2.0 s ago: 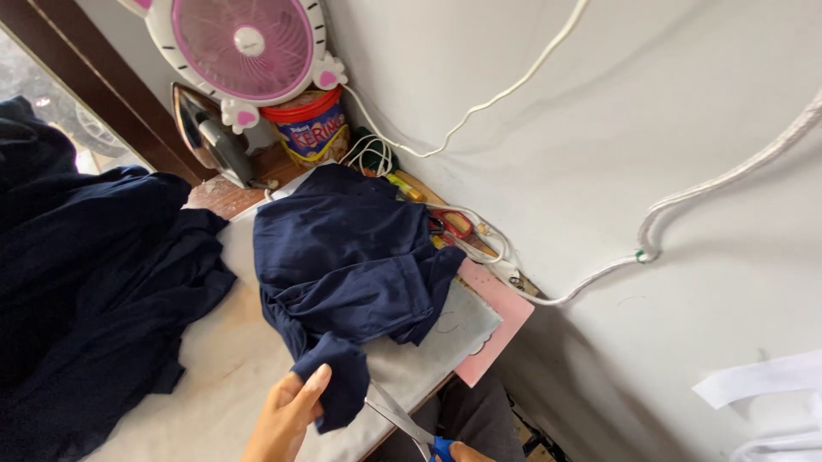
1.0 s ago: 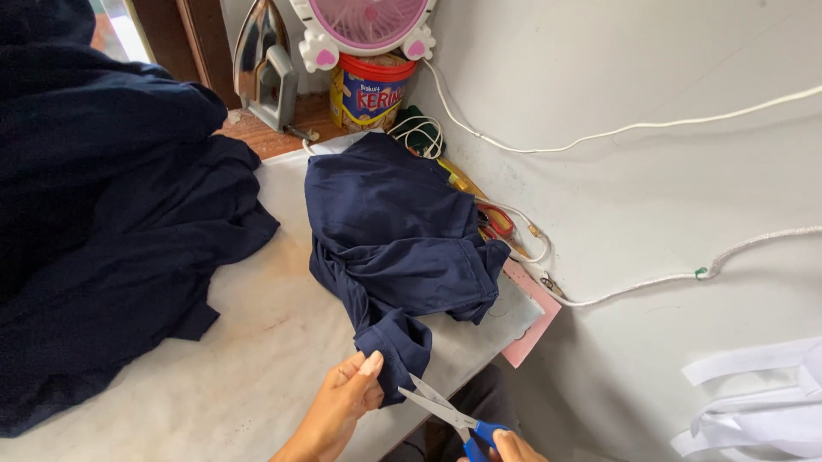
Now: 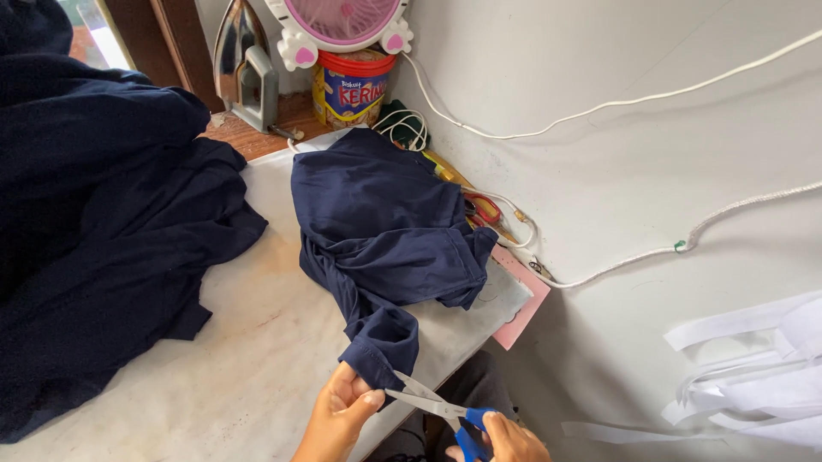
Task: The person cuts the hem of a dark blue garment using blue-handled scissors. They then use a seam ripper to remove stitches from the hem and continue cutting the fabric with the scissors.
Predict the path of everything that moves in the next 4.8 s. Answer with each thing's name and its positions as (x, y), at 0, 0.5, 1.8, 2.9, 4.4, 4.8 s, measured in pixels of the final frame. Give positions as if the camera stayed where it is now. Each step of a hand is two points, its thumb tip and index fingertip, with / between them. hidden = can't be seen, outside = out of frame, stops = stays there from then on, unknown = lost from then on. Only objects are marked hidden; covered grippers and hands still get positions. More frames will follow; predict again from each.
blue-handled scissors: (450, 412) (446, 409) (424, 403) stops
left hand: (382, 392)/(382, 340) (373, 386)/(375, 340) (373, 387)/(371, 349) stops
right hand: (446, 444)/(478, 436) (457, 435)/(465, 425) (428, 441)/(445, 430) (429, 447)/(450, 440) (433, 437)/(450, 439) (425, 449)/(444, 436)

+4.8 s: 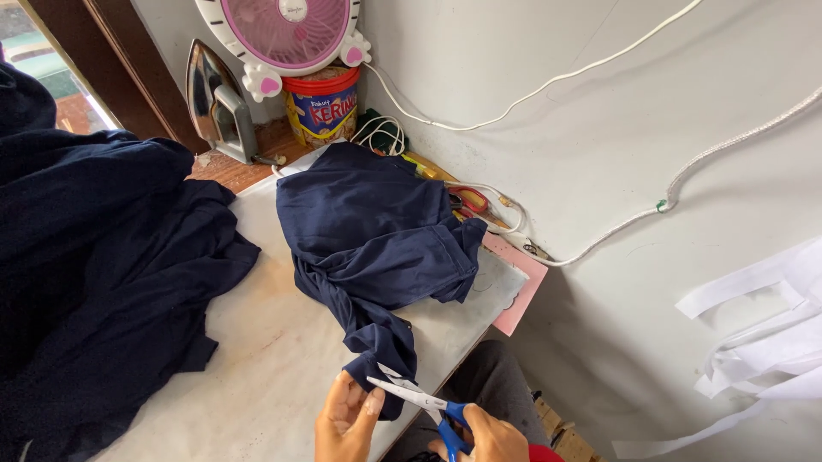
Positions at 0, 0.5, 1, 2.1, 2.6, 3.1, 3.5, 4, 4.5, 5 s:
blue-handled scissors: (433, 403) (438, 405) (432, 405) (431, 404) (431, 402) (431, 401) (435, 400) (432, 400) (431, 403) (450, 393)
left hand: (380, 391)/(375, 358) (376, 391)/(371, 357) (380, 393)/(367, 357) (381, 394)/(372, 359) (390, 400)/(372, 359) (400, 411)/(380, 364) (393, 400)/(378, 354) (384, 397)/(375, 360) (395, 406)/(376, 361) (408, 421)/(380, 371)
right hand: (440, 443)/(457, 428) (452, 430)/(467, 438) (438, 433)/(453, 428) (430, 443)/(458, 435) (437, 434)/(458, 429) (428, 432)/(458, 429) (444, 430)/(470, 437) (440, 428)/(468, 439) (434, 438)/(462, 435) (439, 428)/(462, 438)

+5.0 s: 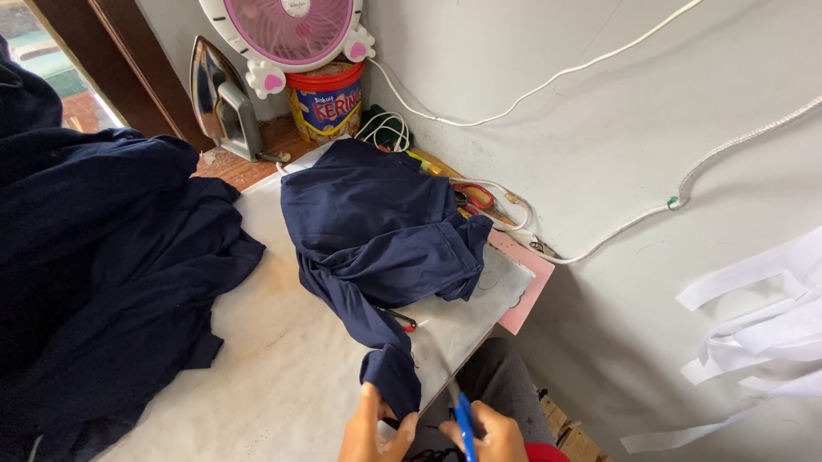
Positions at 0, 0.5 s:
blue-handled scissors: (455, 391) (474, 363)
left hand: (412, 419)/(385, 369) (403, 423)/(405, 415)
right hand: (443, 427)/(467, 437) (429, 413)/(430, 400)

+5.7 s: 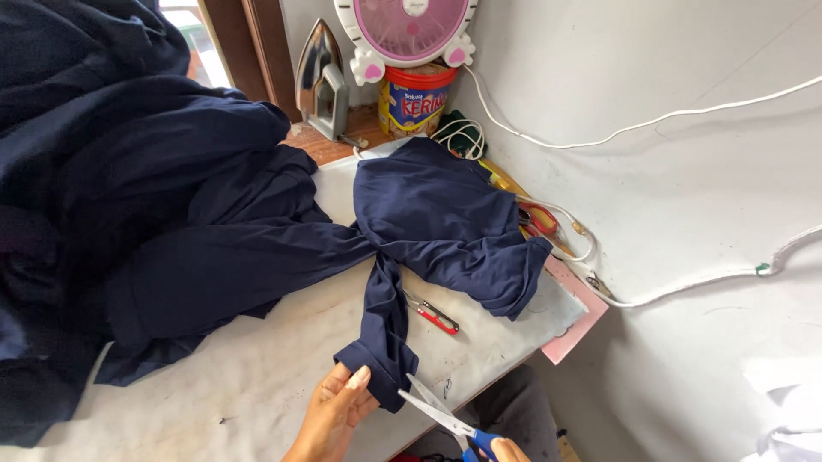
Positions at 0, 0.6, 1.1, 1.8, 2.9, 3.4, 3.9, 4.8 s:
blue-handled scissors: (456, 427) (454, 414) (453, 420) (444, 416) (438, 410) (432, 404) stops
left hand: (365, 371)/(380, 353) (367, 384)/(372, 361) (380, 398)/(378, 360) stops
right hand: (470, 449)/(467, 436) (454, 447)/(484, 450) (449, 459)/(486, 454) (453, 445)/(476, 445) (469, 445)/(474, 444) (439, 434)/(471, 438) (431, 432)/(464, 428) (427, 427)/(461, 434)

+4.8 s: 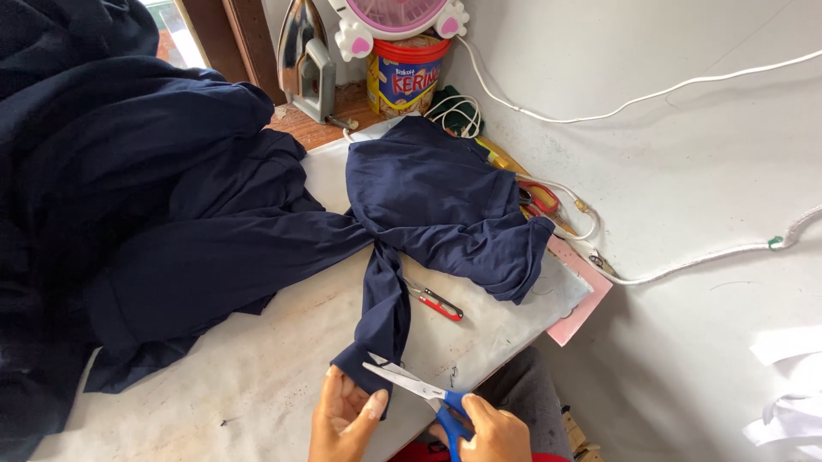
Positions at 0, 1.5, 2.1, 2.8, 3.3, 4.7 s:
left hand: (382, 392)/(366, 350) (394, 400)/(368, 353) (401, 410)/(373, 368) (381, 390)/(366, 359) (394, 395)/(372, 376) (394, 404)/(375, 369)

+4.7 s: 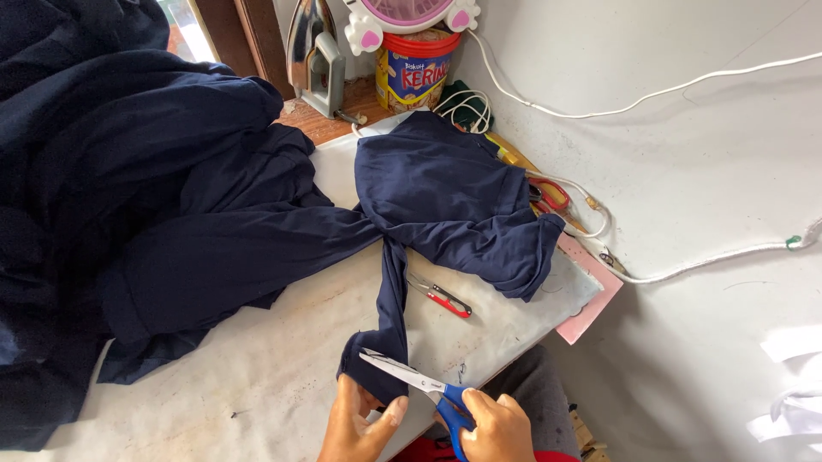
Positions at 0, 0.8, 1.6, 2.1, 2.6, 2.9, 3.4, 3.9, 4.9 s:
blue-handled scissors: (432, 385) (461, 340) (515, 367) (526, 359) (615, 354) (616, 356) (630, 323) (556, 254) (563, 265)
dark blue garment: (416, 223) (413, 223) (404, 223) (409, 216) (409, 216) (409, 216) (389, 237) (357, 244) (355, 255)
left hand: (403, 399)/(383, 365) (395, 412)/(398, 391) (351, 363)/(334, 312) (399, 393)/(407, 366) (371, 374)/(373, 380) (475, 296)/(480, 280) (357, 321)/(369, 315) (206, 408)/(197, 385) (248, 375)/(243, 356)
right hand: (448, 410)/(469, 417) (422, 386)/(427, 357) (501, 396)/(504, 389) (512, 405)/(507, 401) (585, 389)/(580, 384) (599, 389)/(585, 372) (608, 360)/(602, 341) (569, 289)/(581, 281) (445, 309)/(443, 295)

